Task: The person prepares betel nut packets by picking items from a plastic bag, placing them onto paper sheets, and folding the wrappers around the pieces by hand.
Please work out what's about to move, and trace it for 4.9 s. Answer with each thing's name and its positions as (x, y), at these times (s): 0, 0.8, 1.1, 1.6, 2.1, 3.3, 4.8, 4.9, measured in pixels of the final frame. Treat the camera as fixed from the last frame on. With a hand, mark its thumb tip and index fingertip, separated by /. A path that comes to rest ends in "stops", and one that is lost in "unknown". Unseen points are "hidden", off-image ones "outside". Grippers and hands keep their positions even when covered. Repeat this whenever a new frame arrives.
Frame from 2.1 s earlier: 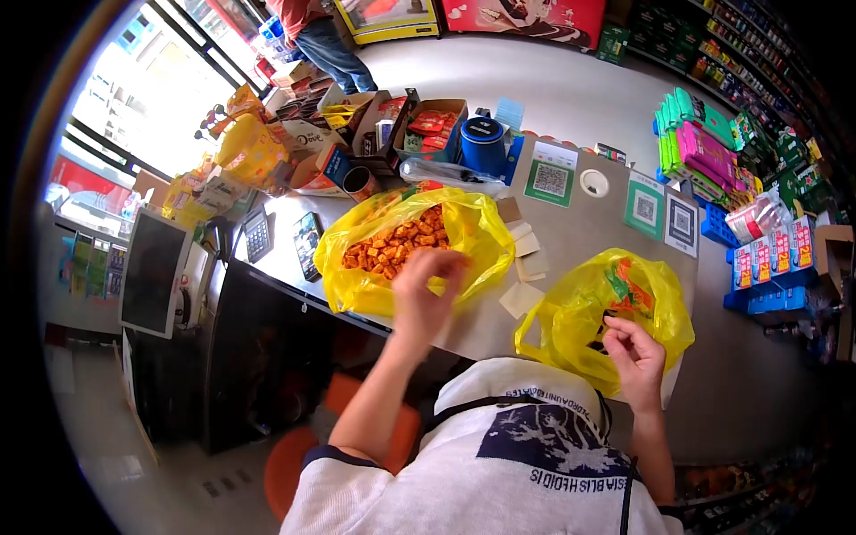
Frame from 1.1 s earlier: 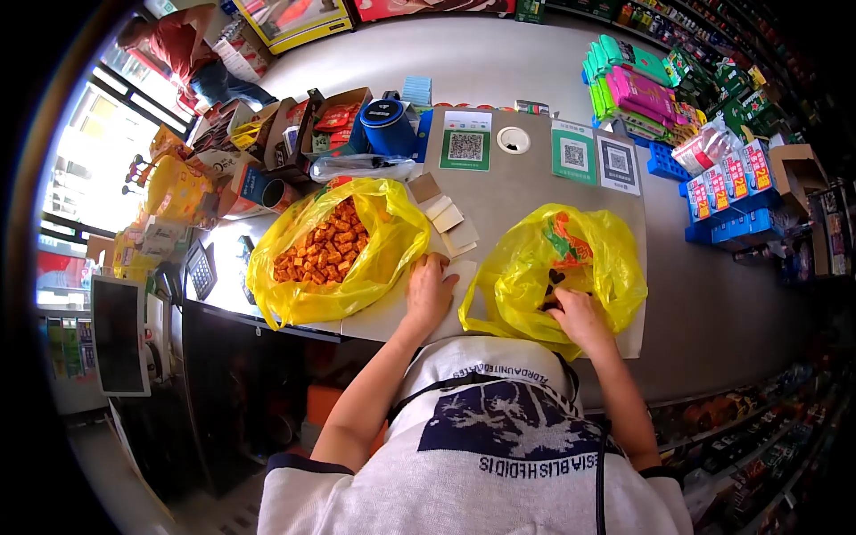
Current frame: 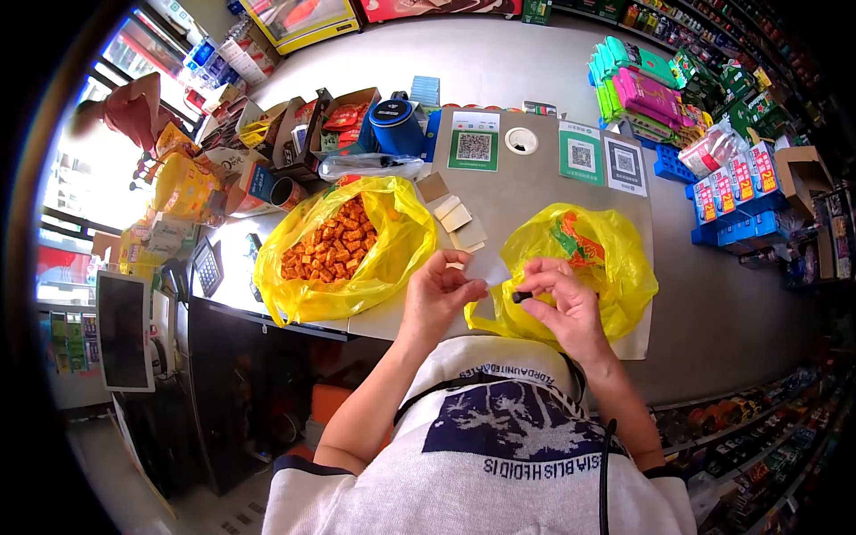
dark betel nut piece: (522, 296) (515, 296) (512, 298) (548, 282) (542, 283) (647, 290) (617, 311) (584, 305)
small square wrapper, orange outside: (487, 273) (512, 292) (509, 292) (511, 293) (482, 266) hidden (476, 262) (472, 264)
left hand: (483, 283)/(473, 264) (497, 293)/(507, 298) (494, 292)/(504, 297) (490, 288)/(492, 275) (475, 269)/(471, 255) (616, 248)/(614, 257) (455, 278)/(453, 277) (453, 279)/(447, 277)
right hand: (525, 306)/(524, 287) (520, 307)/(521, 291) (518, 310)/(519, 294) (568, 279)/(554, 283) (561, 281)/(548, 287) (665, 293)/(643, 296) (618, 318)/(618, 307) (588, 313)/(587, 302)

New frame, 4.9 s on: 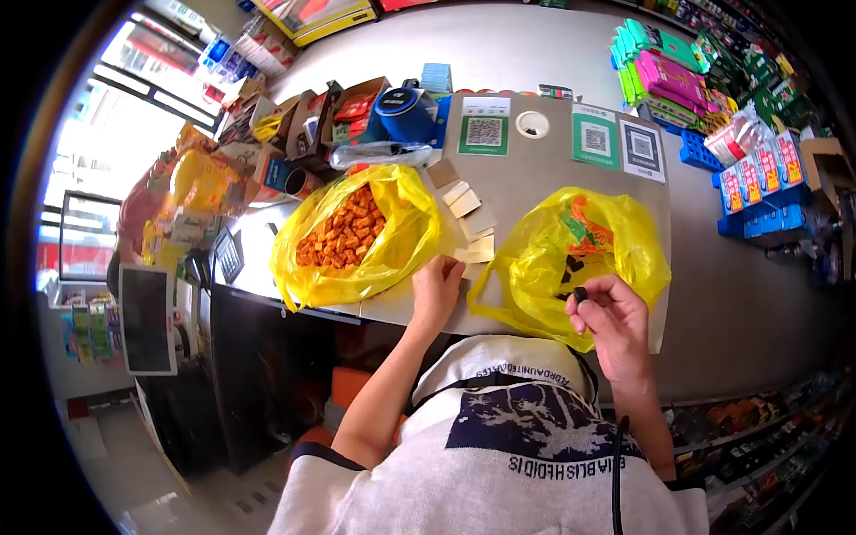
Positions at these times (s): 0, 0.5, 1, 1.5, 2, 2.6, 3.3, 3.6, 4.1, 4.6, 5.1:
dark betel nut piece: (580, 296) (533, 294) (504, 292) (503, 297) (497, 296) (498, 291) (501, 293) (502, 295) (500, 296) (495, 298) (504, 312)
small square wrapper, orange outside: (479, 250) (475, 258) (501, 293) (500, 300) (495, 298) (497, 296) (505, 289) (506, 290) (505, 293) (501, 298) (504, 307)
left hand: (459, 265)/(454, 263) (469, 274)/(463, 261) (491, 293)/(489, 289) (486, 291)/(498, 290) (481, 289)/(496, 286) (488, 297)/(492, 285) (477, 292)/(490, 286) (481, 295)/(486, 292) (491, 303)/(487, 294) (489, 302)/(483, 296) (497, 316)/(491, 309)
right hand: (584, 305)/(585, 293) (536, 304)/(540, 293) (514, 302)/(518, 285) (514, 309)/(516, 294) (511, 308)/(511, 290) (508, 303)/(513, 290) (514, 298)/(514, 285) (512, 303)/(514, 290) (509, 305)/(508, 292) (536, 295)/(519, 290) (522, 319)/(516, 303)

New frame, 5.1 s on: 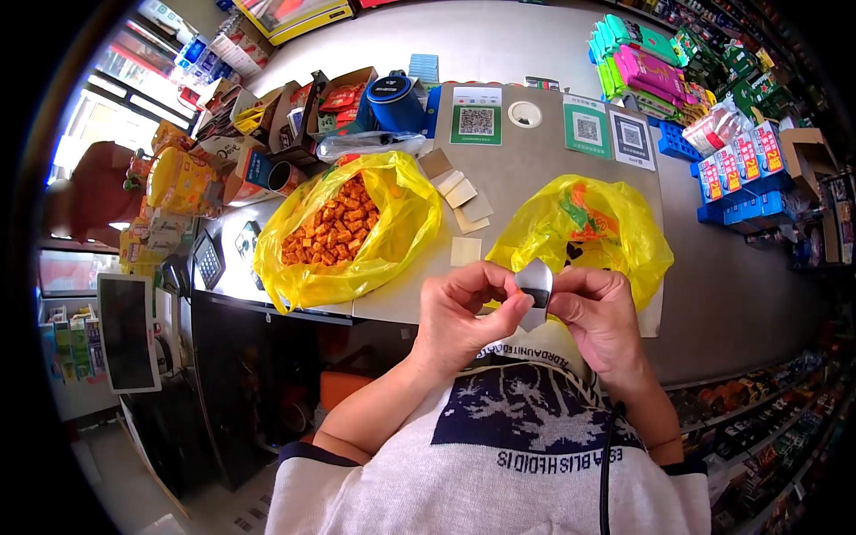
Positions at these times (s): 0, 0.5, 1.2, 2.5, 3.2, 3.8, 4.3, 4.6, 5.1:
small square wrapper, orange outside: (534, 292) (531, 283) (540, 286) (553, 303) (547, 303) (542, 310) (532, 302) (531, 308) (527, 326)
left hand: (526, 301)/(519, 295) (523, 303)/(516, 294) (529, 314)/(525, 295) (535, 317)/(529, 298) (525, 327)/(522, 305) (528, 318)/(527, 302) (524, 301)/(516, 274) (522, 308)/(526, 285) (517, 313)/(518, 300)
right hand: (554, 302)/(544, 287) (540, 301)/(539, 292) (539, 304)/(548, 296) (571, 299)/(562, 287) (562, 306)/(555, 290) (554, 302)/(544, 286) (548, 311)/(537, 291) (549, 319)/(540, 303) (547, 328)/(542, 315)

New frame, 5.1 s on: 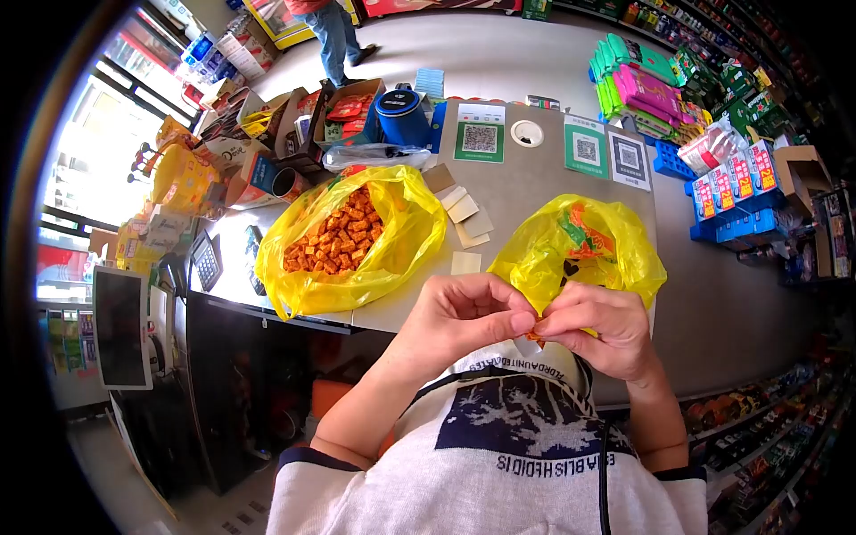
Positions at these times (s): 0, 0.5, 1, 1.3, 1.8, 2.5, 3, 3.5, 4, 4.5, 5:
dark betel nut piece: hidden hidden hidden hidden hidden (550, 284) (555, 284) (560, 297) (556, 299) (552, 300) (551, 305)
small square wrapper, orange outside: (532, 337) (538, 321) (542, 288) (538, 282) (538, 288) (549, 280) (554, 278) (561, 294) (557, 296) (554, 300) (548, 304)
left hand: (523, 325)/(525, 313) (536, 321)/(535, 300) (554, 331)/(535, 261) (541, 306)/(535, 286) (535, 311)/(531, 292) (542, 304)/(532, 272) (539, 309)/(527, 286) (541, 320)/(531, 300) (538, 322)/(534, 300) (537, 323)/(532, 304) (533, 319)/(530, 287)
right hand: (550, 339)/(546, 327) (546, 329)/(551, 314) (552, 302)/(556, 291) (552, 297)/(553, 286) (545, 310)/(554, 294) (558, 302)/(563, 281) (557, 306)/(562, 281) (572, 306)/(569, 288) (567, 305)/(568, 286) (563, 310)/(561, 295) (558, 325)/(562, 306)

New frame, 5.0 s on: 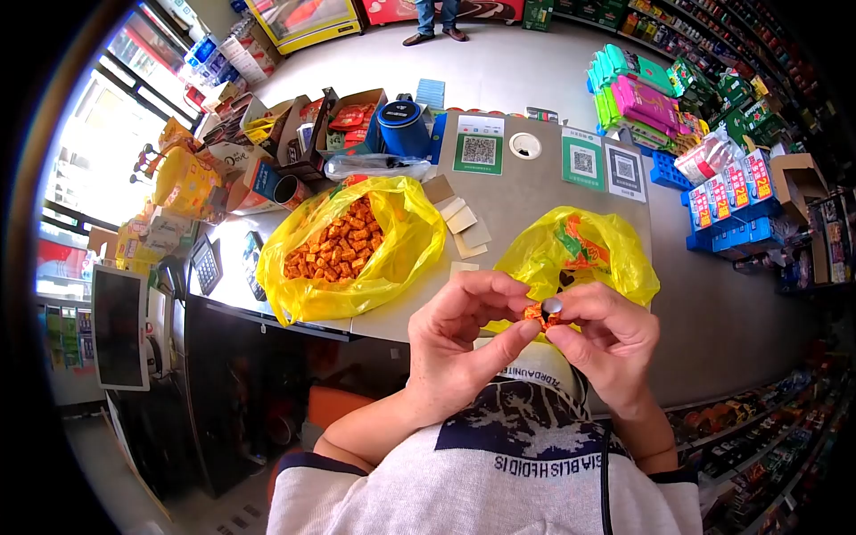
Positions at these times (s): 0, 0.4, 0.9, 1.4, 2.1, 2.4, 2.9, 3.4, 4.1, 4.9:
dark betel nut piece: (546, 314) hidden hidden hidden (561, 319) (566, 319) (570, 323) (569, 325) hidden hidden
small square wrapper, orange outside: (543, 313) (541, 329) (548, 333) (553, 323) (560, 316) (565, 319) (565, 324) (567, 323) (562, 319) (565, 316)
left hand: (529, 327)/(526, 297) (532, 336)/(538, 312) (535, 335)/(530, 326) (542, 335)/(528, 319) (544, 335)/(536, 312) (551, 337)/(550, 316) (551, 339)/(546, 321) (549, 339)/(548, 319) (554, 331)/(552, 315) (556, 327)/(555, 304)
right hand: (552, 333)/(557, 316) (551, 338)/(553, 317) (554, 339)/(556, 325) (568, 330)/(566, 303) (578, 322)/(572, 308) (579, 321)/(574, 310) (575, 322)/(578, 307) (583, 324)/(575, 314) (576, 330)/(572, 311) (570, 328)/(575, 308)

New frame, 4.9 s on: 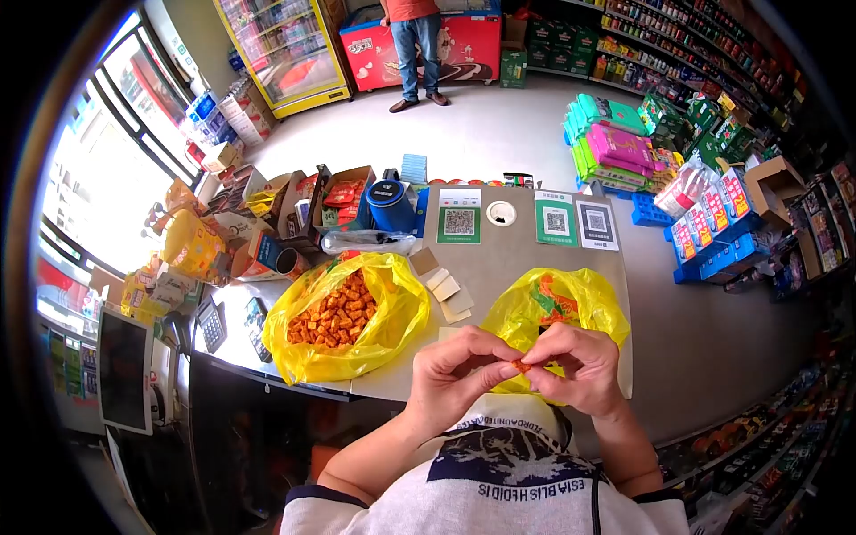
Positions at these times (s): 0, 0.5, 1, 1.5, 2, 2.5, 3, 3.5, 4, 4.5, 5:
small square wrapper, orange outside: (522, 365) (519, 355) (522, 350) (526, 353) (495, 361) (462, 358) (290, 313) hidden hidden hidden hidden
left hand: (515, 375)/(512, 356) (510, 362)/(512, 349) (515, 363)/(520, 338) (522, 364)/(517, 341) (501, 369)/(488, 352) (467, 365)/(455, 355) (311, 316)/(308, 311) (358, 371)/(356, 370) (455, 347)/(448, 333) (458, 350)/(444, 337) (446, 338)/(441, 336)
right hand: (529, 375)/(529, 358) (526, 366)/(528, 351) (528, 361)/(535, 341) (536, 358)/(538, 344) (513, 346)/(504, 347) (483, 351)/(467, 359) (549, 355)/(551, 345) (549, 358)/(551, 345) (568, 344)/(573, 332) (549, 348)/(553, 329) (541, 348)/(548, 345)

